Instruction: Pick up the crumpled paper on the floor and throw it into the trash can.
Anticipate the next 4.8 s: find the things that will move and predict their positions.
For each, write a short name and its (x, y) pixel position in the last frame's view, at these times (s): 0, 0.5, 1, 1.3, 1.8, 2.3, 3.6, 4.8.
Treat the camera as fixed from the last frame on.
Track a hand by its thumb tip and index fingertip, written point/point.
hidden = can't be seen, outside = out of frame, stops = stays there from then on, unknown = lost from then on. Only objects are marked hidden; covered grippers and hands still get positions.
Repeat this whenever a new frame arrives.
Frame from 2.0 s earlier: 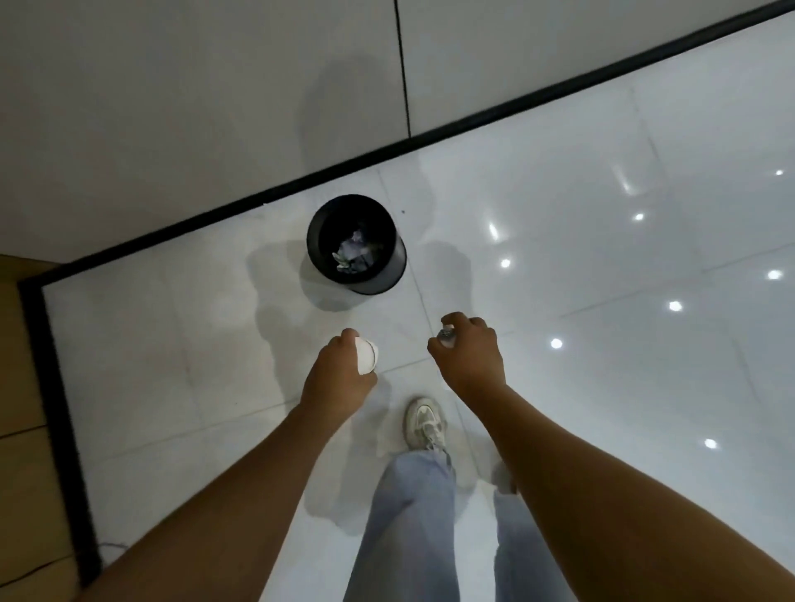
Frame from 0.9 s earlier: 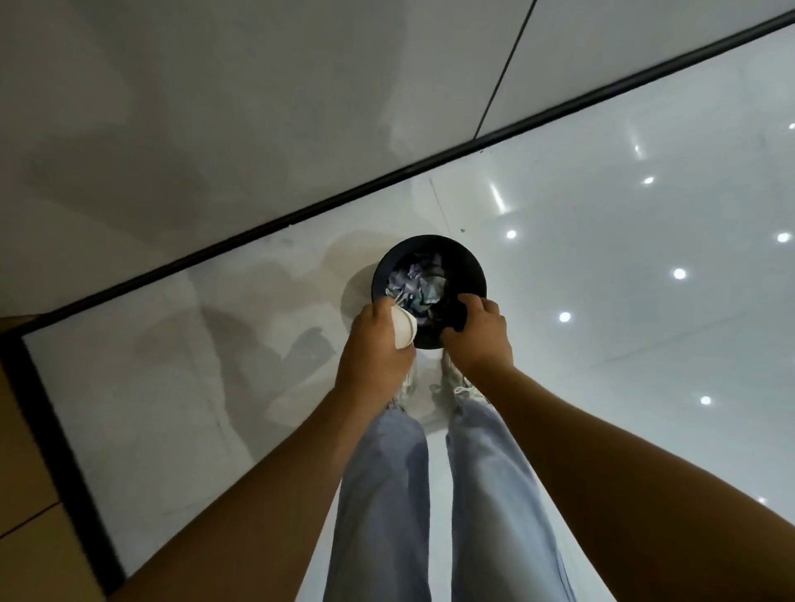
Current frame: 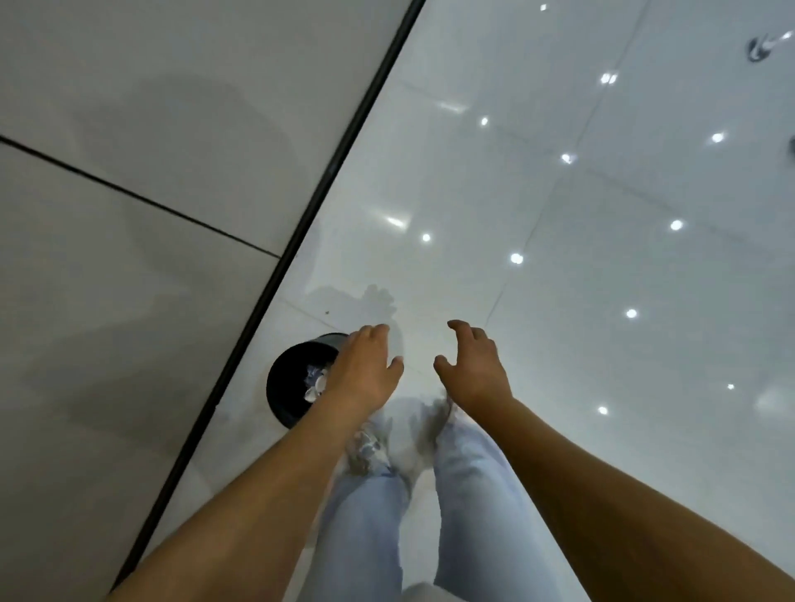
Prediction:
crumpled blue and white paper cup: hidden outside outside outside outside outside outside (731, 34)
left hand: (399, 350)/(382, 325) outside/(777, 15) outside outside outside outside outside (734, 39)/(731, 29)
right hand: (439, 351)/(451, 317) outside outside outside outside outside outside (760, 41)/(779, 33)

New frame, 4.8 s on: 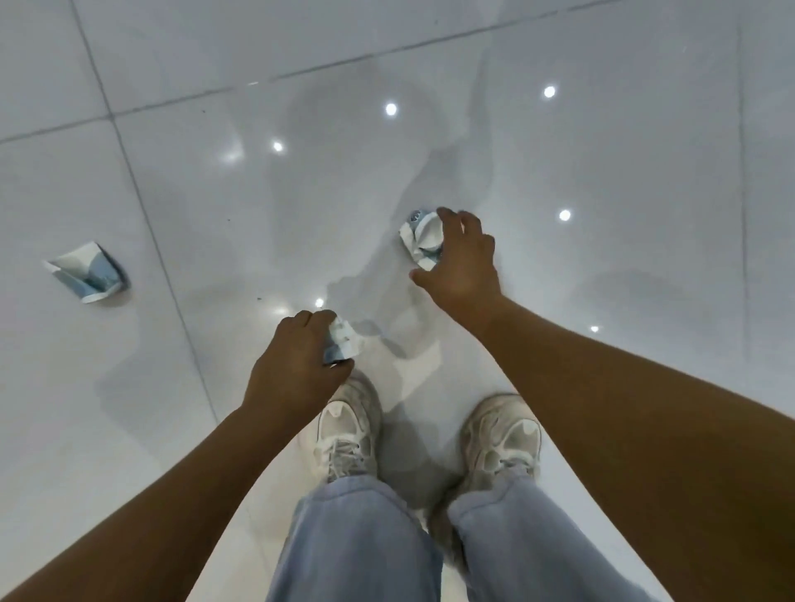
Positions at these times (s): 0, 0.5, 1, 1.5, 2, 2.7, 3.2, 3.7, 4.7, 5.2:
crumpled blue and white paper cup: (339, 341) (304, 372) hidden hidden hidden hidden hidden hidden outside hidden
crumpled blue and white paper cup: (424, 237) (418, 276) hidden hidden hidden hidden hidden outside hidden hidden
left hand: (352, 357)/(336, 314) (316, 382)/(298, 340) unknown
right hand: (414, 269)/(440, 210) (410, 291)/(406, 245) unknown

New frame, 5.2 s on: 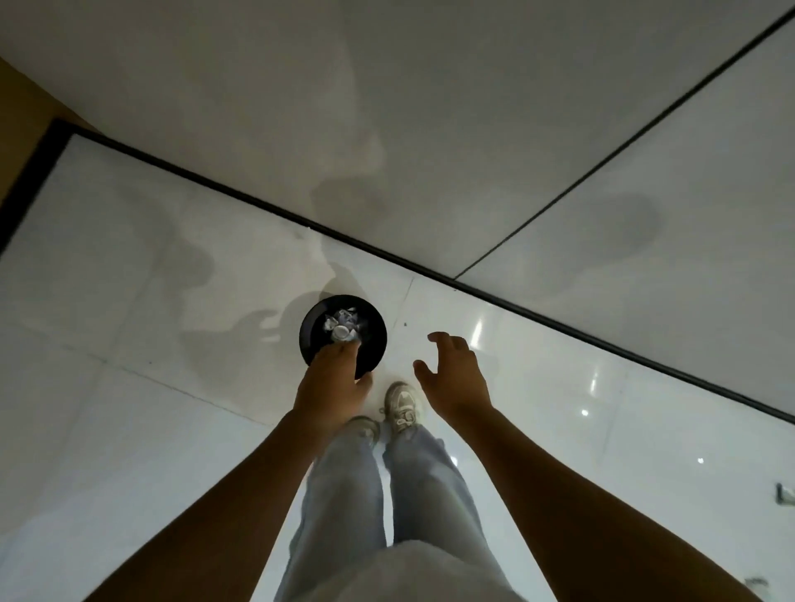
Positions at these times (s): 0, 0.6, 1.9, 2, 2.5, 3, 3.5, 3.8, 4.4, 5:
crumpled green and white paper cup: (784, 494) (784, 494) (784, 494) (784, 494) (784, 494) (784, 494) (784, 494) (784, 494) outside outside
left hand: (373, 367)/(358, 333) (481, 466)/(485, 403) outside outside outside outside outside outside outside outside
right hand: (417, 358)/(431, 331) (539, 518)/(581, 488) outside outside outside outside outside outside outside outside

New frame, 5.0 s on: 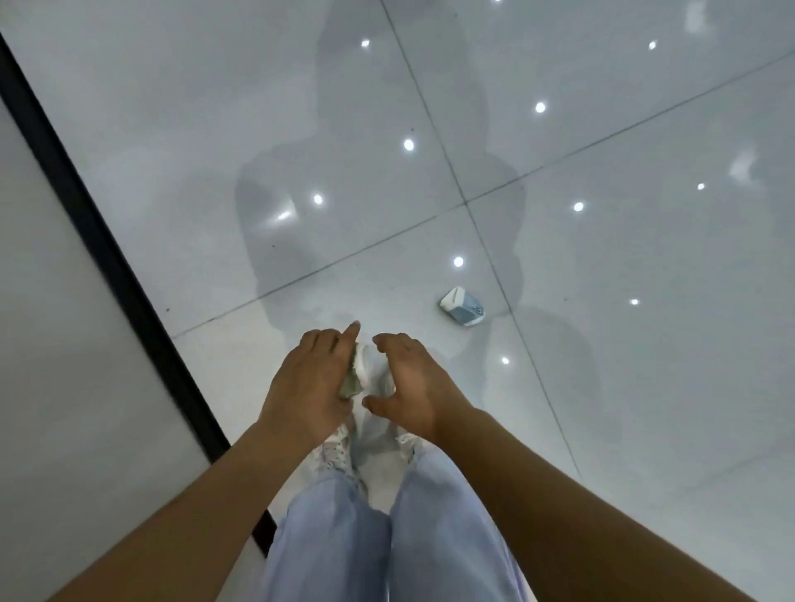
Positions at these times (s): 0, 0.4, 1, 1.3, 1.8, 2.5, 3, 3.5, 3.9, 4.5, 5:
crumpled green and white paper cup: (353, 371) (373, 335) (392, 329) (446, 337) hidden hidden hidden hidden outside outside outside
crumpled blue and white paper cup: (462, 307) (456, 300) (454, 323) (490, 352) outside outside outside outside outside outside hidden
left hand: (354, 391)/(356, 317) (381, 356)/(369, 309) (401, 347)/(393, 313) (467, 372)/(452, 313) unknown
right hand: (361, 394)/(372, 332) (455, 328)/(463, 294) (458, 329)/(461, 298) (515, 358)/(538, 311) unknown

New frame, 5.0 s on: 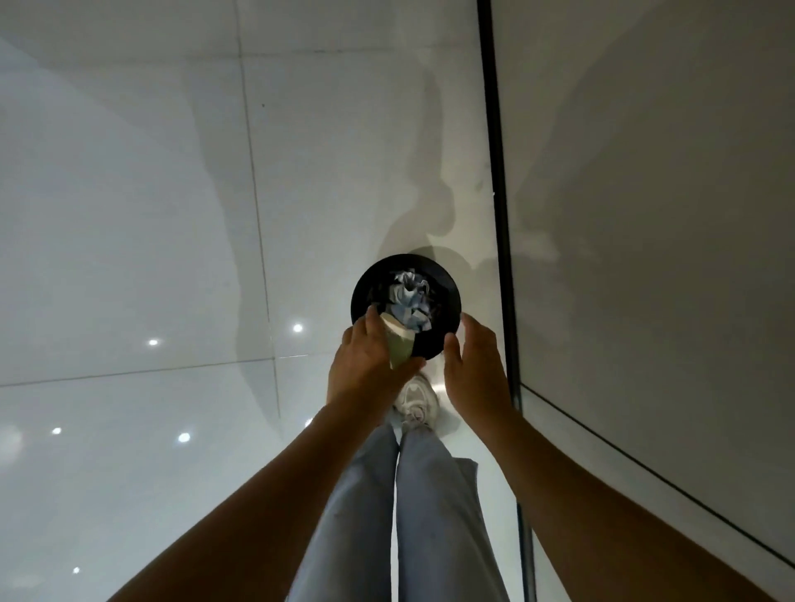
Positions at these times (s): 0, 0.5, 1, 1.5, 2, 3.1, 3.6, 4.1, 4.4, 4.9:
crumpled green and white paper cup: (397, 339) (396, 286) hidden hidden hidden hidden hidden hidden hidden hidden
left hand: (425, 357)/(373, 300) (386, 356)/(362, 311) (288, 562)/(235, 487) outside outside outside outside outside outside outside
right hand: (449, 331)/(463, 309) (425, 343)/(444, 306) (344, 536)/(331, 430) outside outside outside outside outside outside outside

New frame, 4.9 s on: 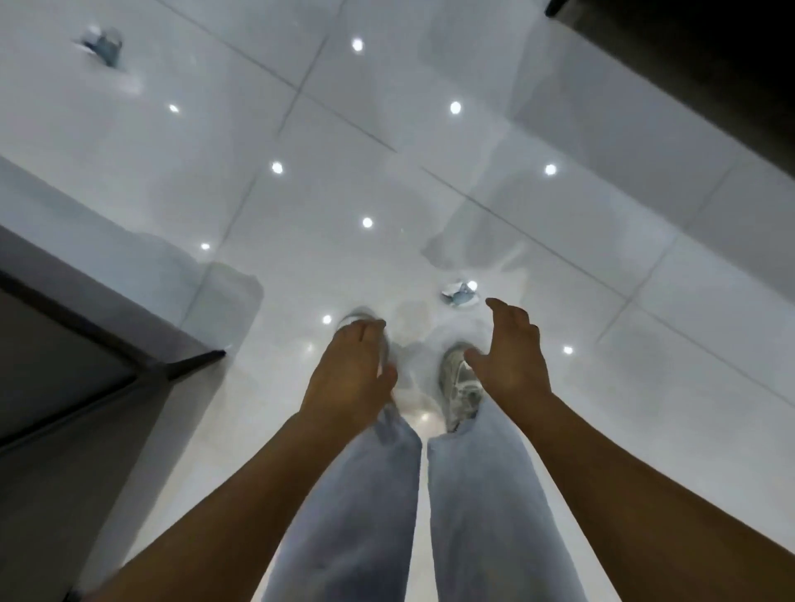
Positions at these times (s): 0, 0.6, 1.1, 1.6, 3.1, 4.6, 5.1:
crumpled blue and white paper cup: (458, 294) (455, 294) (420, 314) (268, 301) outside outside hidden
crumpled blue and white paper cup: (102, 46) (102, 46) (102, 46) (102, 46) (102, 46) outside hidden
left hand: (394, 355)/(381, 314) (406, 324)/(403, 299) (420, 343)/(408, 280) (283, 337)/(253, 262) outside outside unknown
right hand: (471, 347)/(492, 298) (458, 304)/(460, 274) (399, 331)/(412, 292) (230, 340)/(257, 293) outside outside unknown

